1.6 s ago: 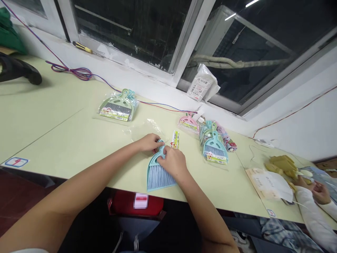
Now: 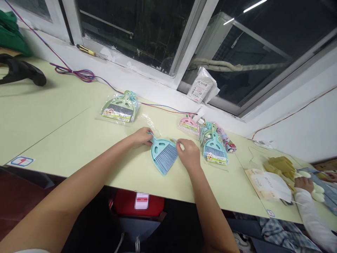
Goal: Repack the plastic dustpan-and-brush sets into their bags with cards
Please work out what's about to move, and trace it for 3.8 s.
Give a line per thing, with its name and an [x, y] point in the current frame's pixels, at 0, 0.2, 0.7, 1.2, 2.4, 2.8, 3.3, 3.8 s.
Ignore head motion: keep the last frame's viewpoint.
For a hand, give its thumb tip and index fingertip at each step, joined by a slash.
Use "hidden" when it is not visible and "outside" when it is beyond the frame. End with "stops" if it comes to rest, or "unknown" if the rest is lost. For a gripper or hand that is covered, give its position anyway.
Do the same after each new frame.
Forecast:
light blue plastic dustpan: [163, 155] [164, 156] [165, 154] [170, 150] [168, 146] stops
small light blue hand brush: [164, 153] [165, 154] [165, 151] [170, 147] [168, 143] stops
yellow-green printed label card: [181, 146] [171, 147] [169, 152] [173, 147] [173, 143] [171, 143] stops
clear plastic bag: [143, 124] [143, 124] [143, 124] [143, 124] [138, 127] [136, 129] [145, 126] [152, 135]
left hand: [153, 140]/[154, 135] [153, 141]/[154, 139] [153, 141]/[154, 141] [154, 139]/[157, 139] [142, 137]/[140, 136] [142, 136]/[140, 135] [152, 134]/[151, 135] [164, 138]/[163, 140]
right hand: [180, 143]/[177, 142] [167, 156]/[164, 156] [165, 165]/[162, 164] [183, 147]/[176, 150] [175, 146]/[176, 143] [172, 146]/[174, 143] [172, 144]/[175, 142] [170, 146]/[172, 143]

